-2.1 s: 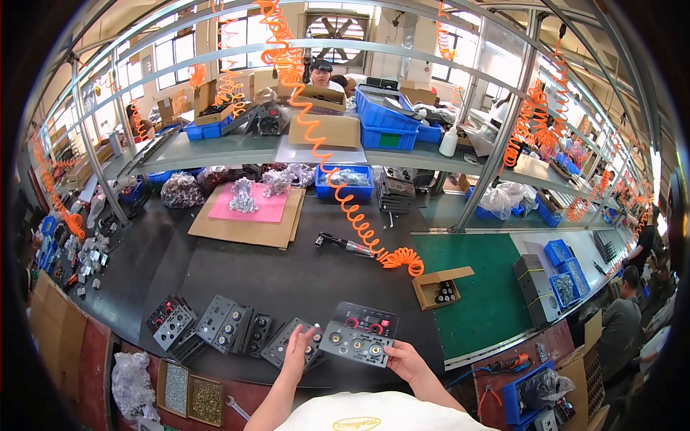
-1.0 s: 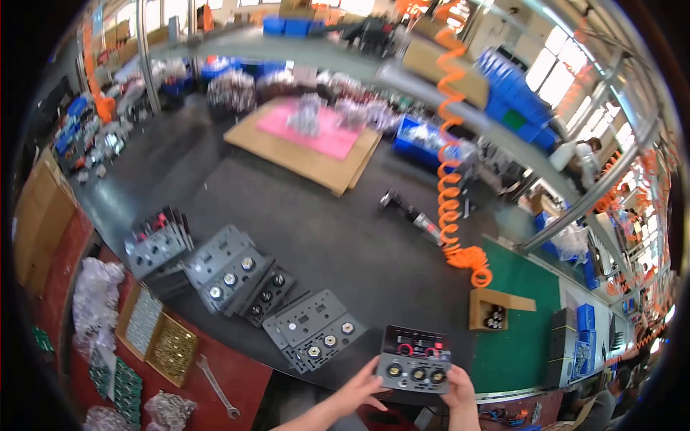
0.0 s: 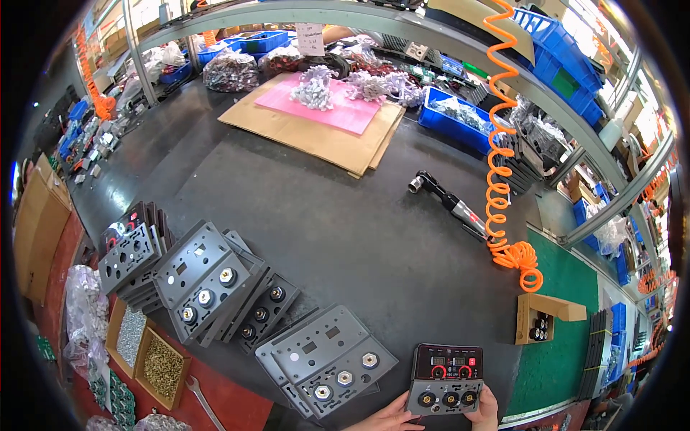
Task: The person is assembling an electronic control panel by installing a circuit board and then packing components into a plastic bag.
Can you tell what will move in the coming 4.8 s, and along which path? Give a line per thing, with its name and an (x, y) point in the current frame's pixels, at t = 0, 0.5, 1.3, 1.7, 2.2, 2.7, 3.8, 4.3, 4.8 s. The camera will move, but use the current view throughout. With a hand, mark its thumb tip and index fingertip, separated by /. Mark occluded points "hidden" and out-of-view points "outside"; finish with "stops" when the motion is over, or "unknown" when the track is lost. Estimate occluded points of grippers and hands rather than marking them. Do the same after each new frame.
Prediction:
clear plastic bag of black parts: outside outside outside outside outside outside (544, 275) (475, 278) (463, 284)
left hand: (414, 413)/(420, 387) (414, 411)/(421, 387) (392, 389)/(385, 373) (379, 375)/(376, 361) (388, 383)/(374, 363) (390, 388)/(375, 367) (329, 411)/(318, 382) (319, 407)/(306, 375) (357, 405)/(349, 371)
right hand: (484, 390)/(468, 378) (483, 391)/(465, 381) (497, 409)/(503, 401) unknown

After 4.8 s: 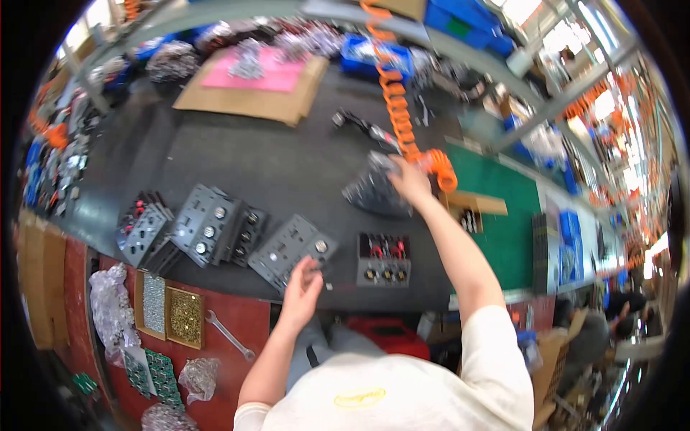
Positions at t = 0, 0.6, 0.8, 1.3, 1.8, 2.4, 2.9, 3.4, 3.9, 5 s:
clear plastic bag of black parts: (378, 187) (394, 186) (427, 202) (446, 264) (441, 258) (444, 258) (442, 259) (443, 257) (470, 276) (423, 334)
left hand: (318, 280)/(308, 258) (330, 287)/(325, 266) (341, 290)/(339, 273) (353, 307)/(355, 299) (354, 297)/(351, 281) (357, 299)/(353, 283) (357, 298)/(352, 282) (356, 294)/(352, 279) (354, 289)/(358, 282) (394, 308)/(411, 314)
right hand: (390, 173)/(393, 160) (417, 163)/(423, 163) (451, 166)/(456, 172) (463, 242)/(467, 246) (463, 253)/(467, 251) (473, 255)/(475, 254) (470, 255)/(471, 254) (470, 256)/(471, 252) (501, 275)/(500, 270) (460, 324)/(461, 322)

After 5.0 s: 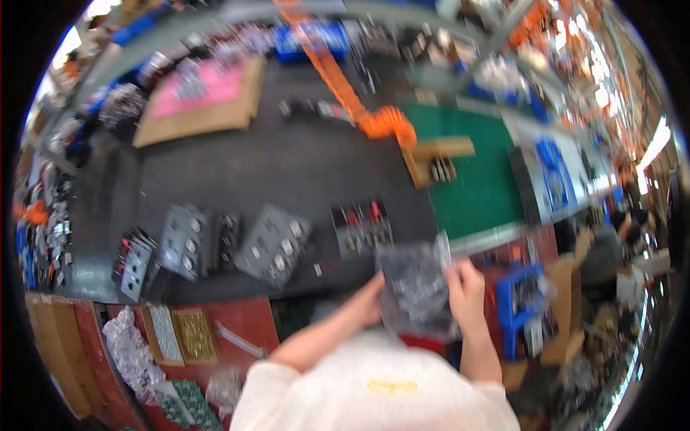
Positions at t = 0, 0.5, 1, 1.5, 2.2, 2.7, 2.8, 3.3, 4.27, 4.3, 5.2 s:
clear plastic bag of black parts: (416, 289) (437, 225) (433, 204) (388, 184) (314, 188) (308, 187) (308, 186) (308, 186) (302, 187) stops
small red and black knob: hidden hidden hidden (353, 96) (353, 96) (353, 96) (353, 96) (353, 96) (353, 96) (353, 96) (318, 60)
left hand: (382, 271)/(402, 274) (324, 222)/(339, 218) (291, 202)/(299, 190) (348, 199)/(339, 184) (285, 173)/(281, 175) (279, 168)/(278, 175) (278, 166)/(277, 174) (277, 173)/(274, 175) (275, 174)/(272, 178) (275, 174)/(271, 179) (272, 169)/(271, 172)
right hand: (447, 268)/(448, 266) (457, 201)/(459, 204) (426, 183)/(431, 181) (404, 172)/(395, 168) (303, 73)/(302, 59) (320, 55)/(318, 52) (321, 55)/(319, 53) (323, 56)/(317, 51) (354, 89)/(353, 90) (357, 88)/(357, 89) (317, 67)/(317, 55)

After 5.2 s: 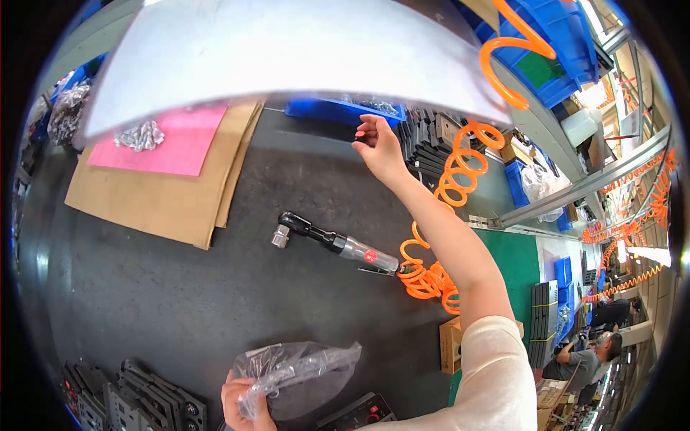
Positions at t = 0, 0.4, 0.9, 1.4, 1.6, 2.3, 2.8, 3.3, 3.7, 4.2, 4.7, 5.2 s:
clear plastic bag of black parts: (296, 377) (301, 359) (295, 358) (301, 350) (276, 332) stops
laminated white instruction sheets: (296, 54) (296, 54) (269, 221) (227, 227) (201, 225) (161, 252) (179, 242) (168, 241) (161, 264) (123, 142) (92, 272) (503, 361)
left hand: (255, 390)/(253, 390) (257, 379)/(250, 379) (260, 378)/(253, 379) (269, 380)/(251, 364) (188, 354)/(188, 327) (157, 295)/(177, 271) (158, 300)/(167, 283) (173, 290)/(173, 279) (183, 315)/(169, 298) (125, 320)/(96, 266) unknown
right hand: (353, 145)/(359, 122) (349, 154)/(350, 134) (344, 172)/(347, 200) (289, 215)/(286, 202) (258, 229)/(251, 216) (202, 326)/(195, 294) (212, 224)/(235, 206) (236, 218)/(246, 218) (205, 228)/(212, 220) (244, 71)/(242, 59) outside/(253, 232) (543, 407)/(545, 375)

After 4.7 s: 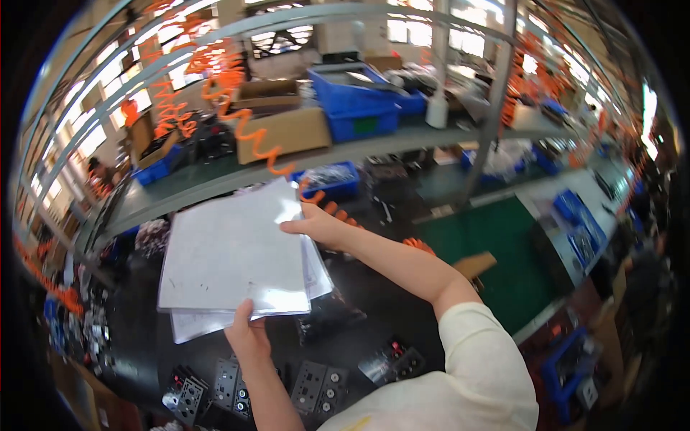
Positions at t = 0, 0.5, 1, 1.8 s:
laminated white instruction sheets: (241, 256) (404, 253) (466, 182) (461, 247)
left hand: (253, 302)/(237, 285) (389, 287)/(379, 267) (388, 162)/(378, 153) (342, 306)/(337, 305)
right hand: (288, 226)/(283, 215) (459, 274)/(453, 258) (497, 212)/(494, 203) (490, 256)/(488, 255)

